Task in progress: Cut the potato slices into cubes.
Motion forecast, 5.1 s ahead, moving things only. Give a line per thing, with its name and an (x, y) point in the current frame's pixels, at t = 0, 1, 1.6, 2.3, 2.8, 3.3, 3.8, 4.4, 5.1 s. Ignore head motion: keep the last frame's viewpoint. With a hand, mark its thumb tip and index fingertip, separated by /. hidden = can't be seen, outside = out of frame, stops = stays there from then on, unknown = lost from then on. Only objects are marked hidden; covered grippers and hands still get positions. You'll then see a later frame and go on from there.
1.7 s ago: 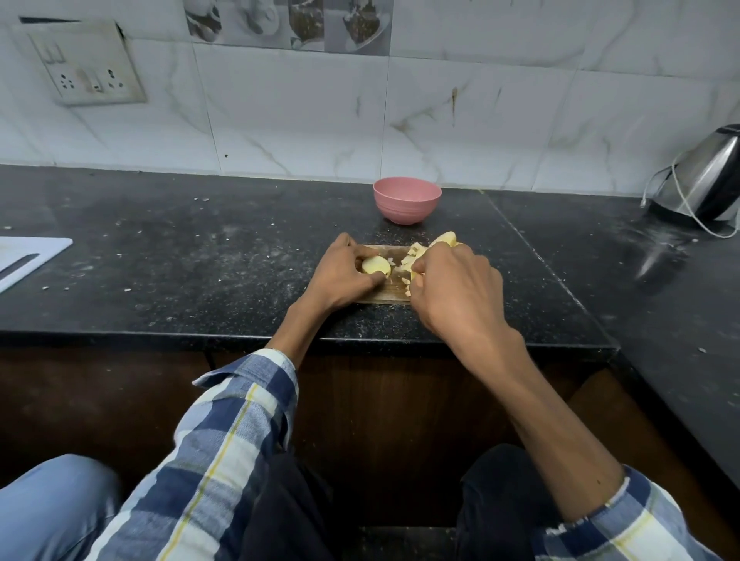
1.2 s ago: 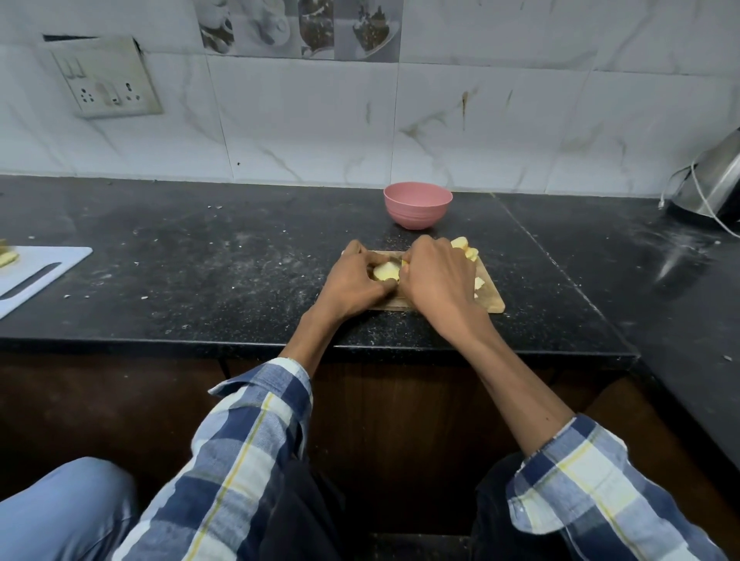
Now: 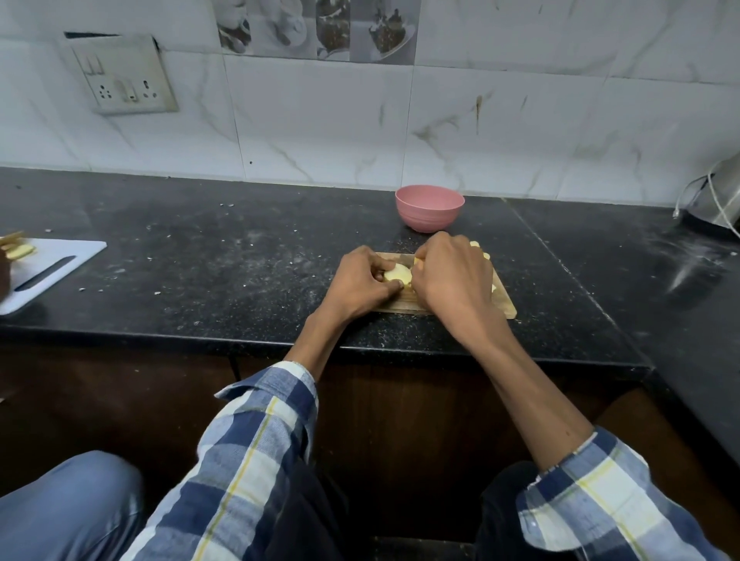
small knife with yellow handle: (417, 264) (423, 292) (404, 271) (413, 276) (402, 279) (449, 266) (475, 259) (436, 275) (432, 289)
left hand: (399, 281)/(391, 271) (398, 282)/(390, 267) (386, 284)/(387, 280) (386, 283)/(387, 277) (380, 283)/(388, 280) (388, 282)/(413, 258) (389, 284)/(411, 272) (405, 281)/(397, 265) (401, 278)/(397, 266)
right hand: (426, 262)/(424, 256) (431, 293)/(430, 278) (405, 272)/(415, 262) (420, 272)/(423, 265) (406, 279)/(416, 263) (458, 266)/(452, 249) (484, 259)/(483, 242) (444, 273)/(443, 263) (442, 286)/(443, 277)

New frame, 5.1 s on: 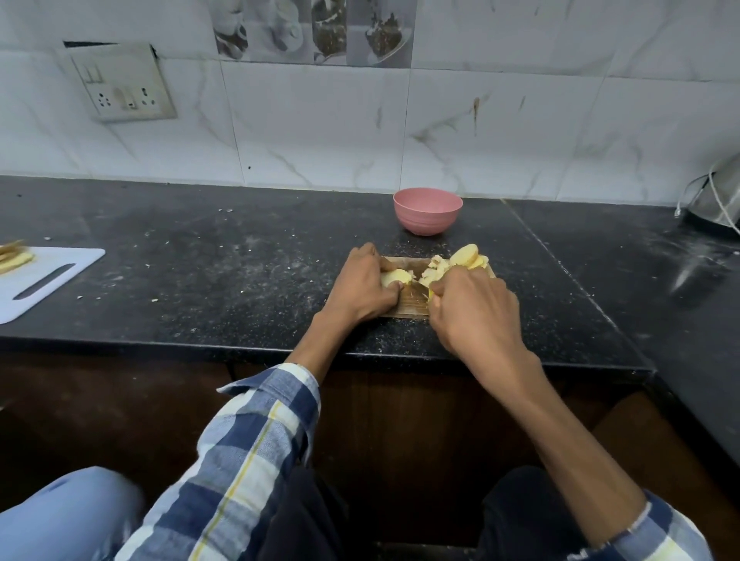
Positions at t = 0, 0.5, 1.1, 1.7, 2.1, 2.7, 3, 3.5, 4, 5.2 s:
small knife with yellow handle: (429, 294) (416, 273) (431, 279) (413, 272) (433, 288) (409, 270) (422, 287) (409, 267) (410, 284) (416, 292)
right hand: (440, 291)/(441, 282) (418, 276)/(427, 268) (438, 276)/(441, 264) (419, 272)/(424, 260) (438, 281)/(438, 272) (416, 273)/(419, 258) (429, 290)/(431, 280) (418, 267)/(417, 260) (413, 283)/(420, 268) (424, 291)/(425, 277)

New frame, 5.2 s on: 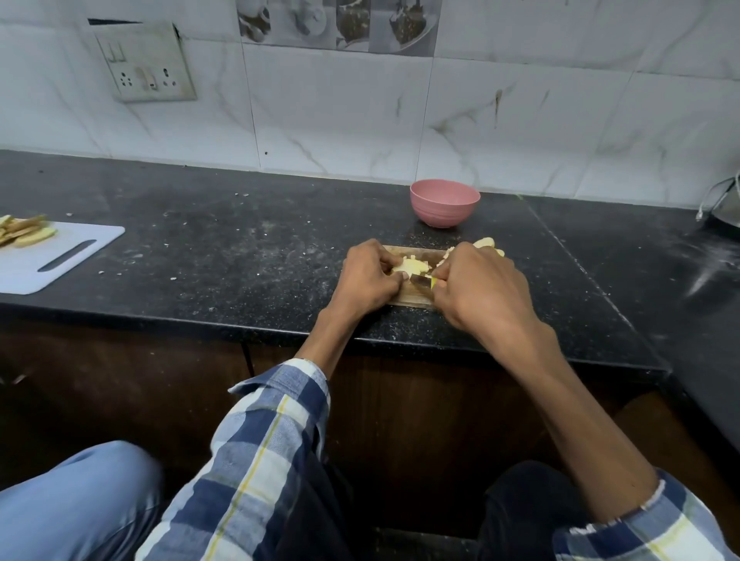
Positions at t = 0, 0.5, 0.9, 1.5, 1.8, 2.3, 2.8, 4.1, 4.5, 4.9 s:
small knife with yellow handle: (432, 281) (416, 261) (415, 259) (416, 272) (434, 280) (409, 276) (408, 290) (514, 211) (503, 222) (498, 227)
potato slice: (413, 267) (405, 269) (405, 269) (409, 265) (413, 267) (411, 263) (413, 268) (416, 269) (428, 270) hidden
left hand: (402, 275)/(399, 265) (395, 277)/(396, 270) (396, 277)/(395, 271) (394, 276)/(398, 273) (396, 275)/(397, 269) (388, 274)/(396, 272) (390, 272)/(396, 269) (421, 223)/(418, 245) (441, 222)/(445, 244) (466, 224)/(470, 242)
right hand: (441, 281)/(442, 267) (422, 262)/(427, 255) (419, 259)/(419, 253) (425, 271)/(430, 261) (442, 274)/(444, 265) (416, 276)/(421, 270) (419, 297)/(420, 293) (523, 225)/(508, 228) (510, 235)/(495, 237) (493, 224)/(489, 244)

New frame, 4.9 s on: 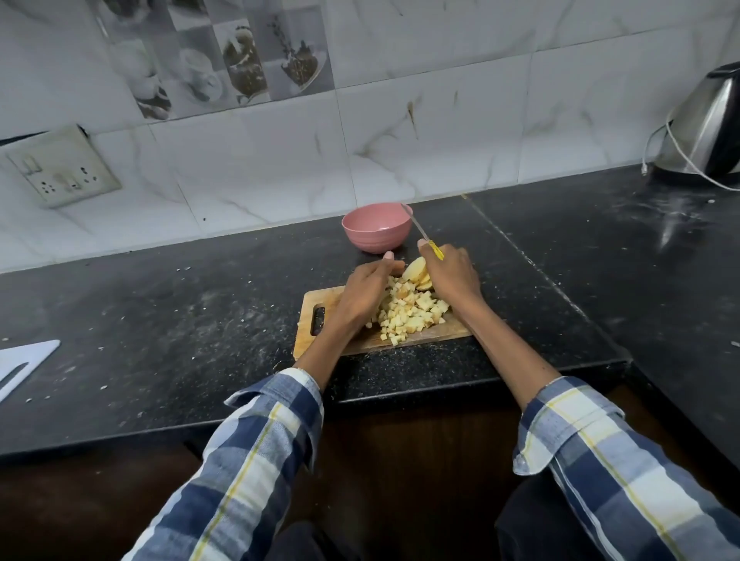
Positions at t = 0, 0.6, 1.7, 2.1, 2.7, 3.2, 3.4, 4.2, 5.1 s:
small knife with yellow handle: (430, 243) (441, 235) (453, 233) (453, 229) (459, 226) (459, 229) (462, 229) (372, 284) (354, 305)
potato slice: (415, 270) (421, 263) (425, 261) (423, 259) (423, 255) (425, 243) (414, 242) (328, 311) (332, 314)
left hand: (392, 251)/(406, 265) (388, 258)/(404, 262) (428, 268)/(420, 258) (422, 263)/(418, 254) (433, 272)/(427, 255) (425, 252)/(420, 253) (416, 254)/(407, 245) (354, 308)/(335, 296) (346, 316)/(338, 298)
right hand: (422, 242)/(429, 260) (433, 246)/(436, 255) (436, 247)/(438, 251) (432, 242)/(436, 251) (434, 245)/(443, 250) (446, 235)/(440, 256) (448, 231)/(441, 254) (378, 288)/(372, 275) (358, 303)/(363, 290)

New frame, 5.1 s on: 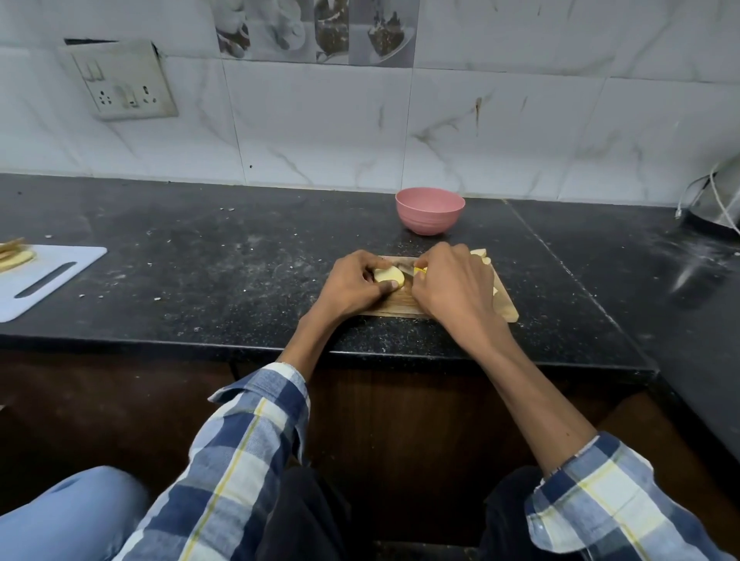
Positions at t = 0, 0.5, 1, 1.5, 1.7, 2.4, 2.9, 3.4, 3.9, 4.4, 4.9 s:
small knife with yellow handle: (416, 272) (414, 282) (430, 289) (407, 269) (403, 269) (418, 280) (400, 270) (418, 296) (395, 268) (404, 286) (407, 275)
right hand: (422, 270)/(425, 260) (418, 282)/(423, 269) (440, 285)/(444, 276) (412, 272)/(419, 265) (409, 271)/(414, 258) (429, 279)/(435, 277) (403, 270)/(408, 257) (426, 294)/(429, 279) (400, 271)/(403, 260) (411, 286)/(416, 271) (415, 275)/(424, 275)

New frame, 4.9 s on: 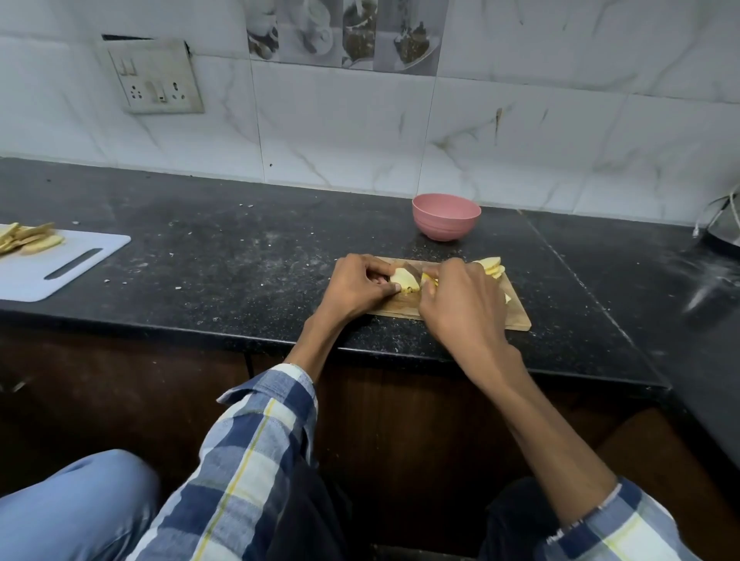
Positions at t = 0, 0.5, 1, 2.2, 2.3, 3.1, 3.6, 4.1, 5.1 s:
small knife with yellow handle: (423, 278) (411, 274) (425, 289) (425, 297) (438, 289) (425, 259) (442, 254) (448, 255) (443, 273)
left hand: (396, 288)/(393, 274) (391, 288)/(394, 281) (392, 287)/(392, 276) (390, 286)/(393, 282) (388, 286)/(394, 280) (414, 290)/(420, 270) (407, 290)/(424, 278) (426, 287)/(406, 269) (416, 285)/(414, 264)
right hand: (432, 278)/(440, 278) (414, 279)/(425, 265) (436, 290)/(441, 283) (432, 297)/(434, 284) (444, 289)/(445, 279) (433, 265)/(431, 269) (453, 261)/(444, 266) (460, 265)/(452, 269) (453, 276)/(453, 268)

